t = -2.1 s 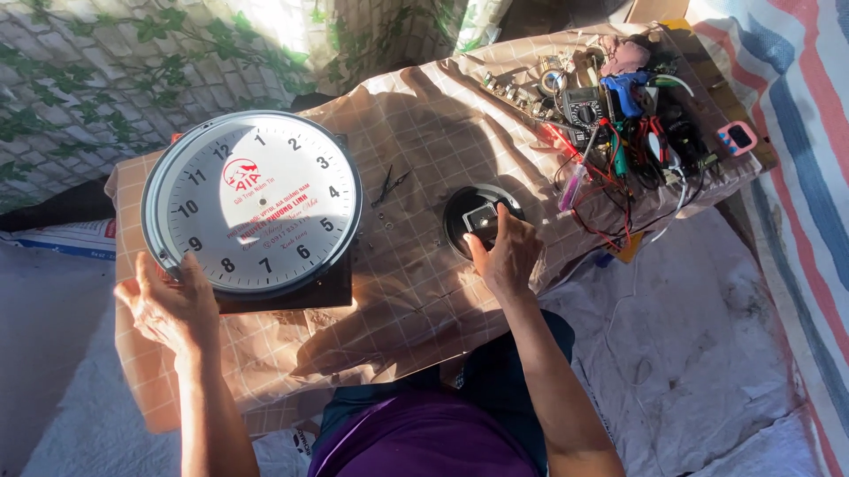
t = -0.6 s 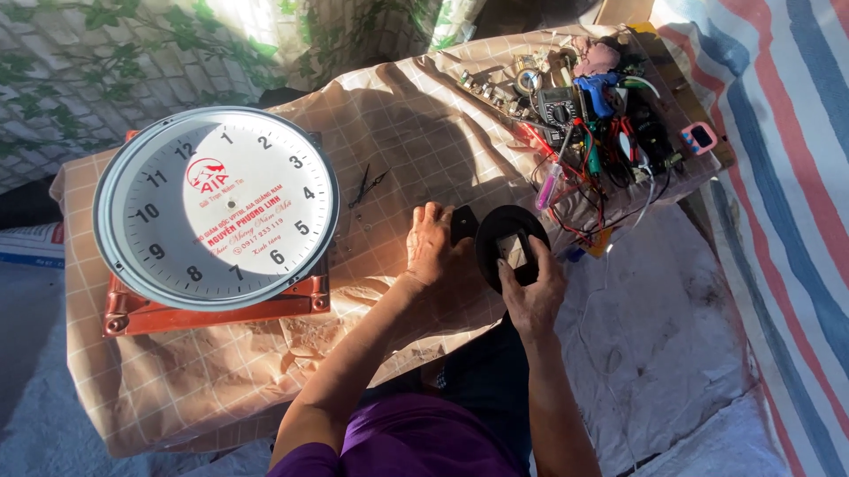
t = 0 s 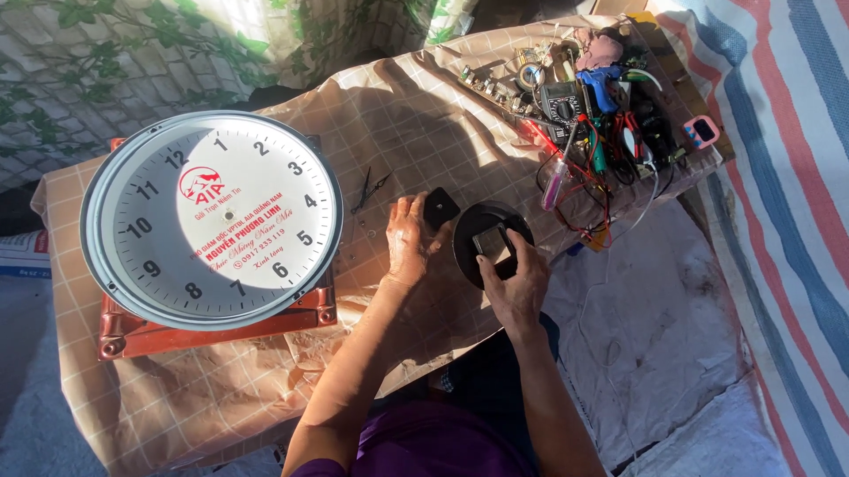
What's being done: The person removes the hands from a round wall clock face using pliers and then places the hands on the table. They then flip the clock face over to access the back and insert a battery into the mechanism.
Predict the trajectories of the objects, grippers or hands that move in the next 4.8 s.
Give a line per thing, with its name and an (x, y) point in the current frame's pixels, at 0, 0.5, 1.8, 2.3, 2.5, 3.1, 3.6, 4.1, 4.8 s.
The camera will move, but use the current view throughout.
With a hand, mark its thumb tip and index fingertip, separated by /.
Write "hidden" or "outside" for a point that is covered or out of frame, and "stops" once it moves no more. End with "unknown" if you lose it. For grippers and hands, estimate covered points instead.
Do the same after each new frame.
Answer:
round black plastic cover: (492, 244) (472, 224) (465, 229) stops
small black square clock movement: (439, 208) (444, 204) (480, 216) (486, 217) (487, 216) (476, 212) (476, 220) (475, 216) (469, 224)
left hand: (448, 227)/(427, 197) (456, 227)/(433, 192) (482, 239)/(479, 204) (490, 238)/(488, 208) (494, 242)/(496, 215) (462, 211)/(477, 214) (459, 213)/(467, 223) (461, 203)/(473, 201) (473, 223)/(483, 218)
right hand: (478, 257)/(508, 230) (459, 246)/(484, 208) (493, 236)/(495, 217) (491, 239)/(494, 224) (490, 239)/(492, 225) (489, 242)/(491, 227) (470, 244)/(499, 208) (469, 238)/(489, 210) (475, 236)/(481, 214)

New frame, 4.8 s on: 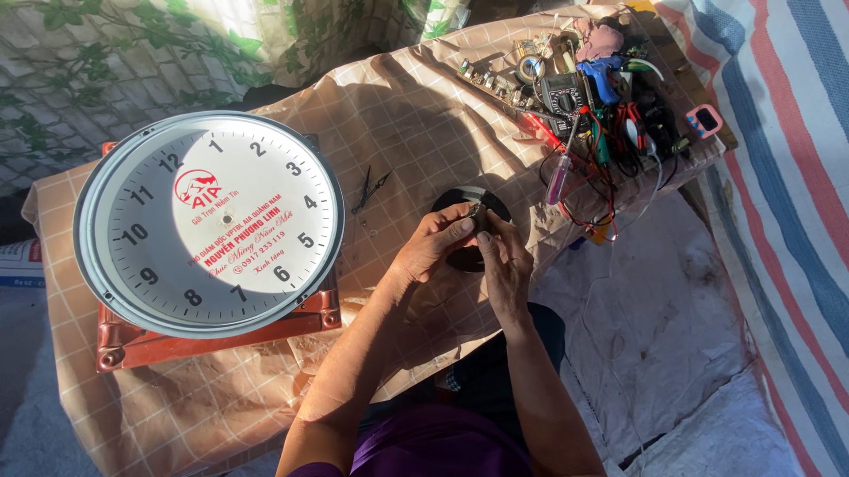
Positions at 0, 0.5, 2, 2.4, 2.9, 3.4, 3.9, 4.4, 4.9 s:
left hand: (480, 218)/(489, 213) (466, 216)/(478, 208) (464, 205)/(480, 212) (463, 202)/(475, 220) (463, 197)/(475, 218) (457, 198)/(473, 214) (468, 201)/(477, 212) (468, 198)/(479, 216) (462, 200)/(473, 210)
right hand: (482, 231)/(487, 208) (467, 244)/(489, 205) (455, 227)/(480, 197) (462, 221)/(472, 200) (469, 218)/(469, 202) (454, 225)/(472, 198) (468, 224)/(472, 200) (474, 221)/(471, 204) (465, 235)/(479, 209)

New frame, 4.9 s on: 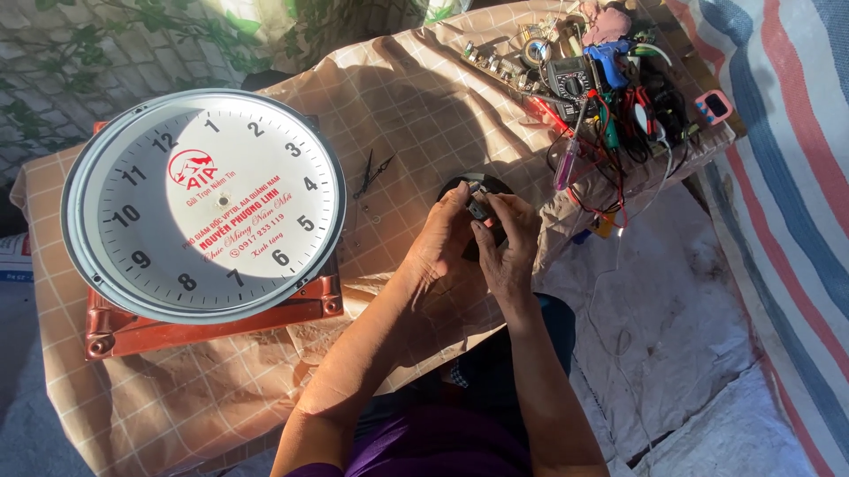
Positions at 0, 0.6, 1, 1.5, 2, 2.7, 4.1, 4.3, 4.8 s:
left hand: (472, 181)/(483, 193) (475, 187)/(493, 189) (485, 194)/(488, 193) (497, 199)/(492, 196) (497, 198)/(492, 197) (499, 197)/(494, 203) (499, 209)/(493, 210) (495, 201)/(495, 200) (480, 194)/(498, 209)
right hand: (474, 220)/(489, 192) (495, 216)/(493, 200) (489, 218)/(493, 204) (492, 219)/(495, 206) (498, 223)/(498, 210) (500, 226)/(504, 210) (498, 225)/(503, 207) (497, 225)/(501, 205) (490, 237)/(490, 196)

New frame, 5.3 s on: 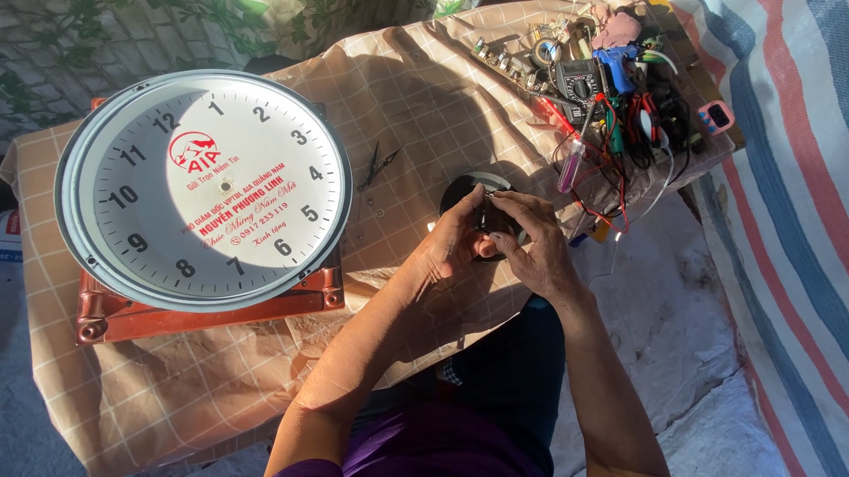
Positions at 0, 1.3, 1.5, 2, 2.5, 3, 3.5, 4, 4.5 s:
small black square clock movement: (490, 216) (489, 215) (489, 217) (463, 199) (430, 178) (433, 177) (453, 193) (480, 214) (492, 220)
small clear plastic lid: hidden hidden hidden (513, 214) (476, 192) hidden hidden hidden hidden
left hand: (482, 187)/(501, 208) (483, 189)/(500, 207) (473, 188)/(504, 201) (441, 165)/(484, 169) (402, 150)/(444, 145) (409, 149)/(454, 146) (436, 154)/(483, 176) (479, 176)/(496, 222) (491, 192)/(508, 229)
right hand: (491, 231)/(492, 199) (506, 225)/(503, 197) (516, 226)/(510, 198) (522, 222)/(522, 198) (468, 231)/(479, 205) (426, 239)/(434, 237) (487, 220)/(492, 203) (496, 228)/(491, 213) (502, 234)/(499, 222)

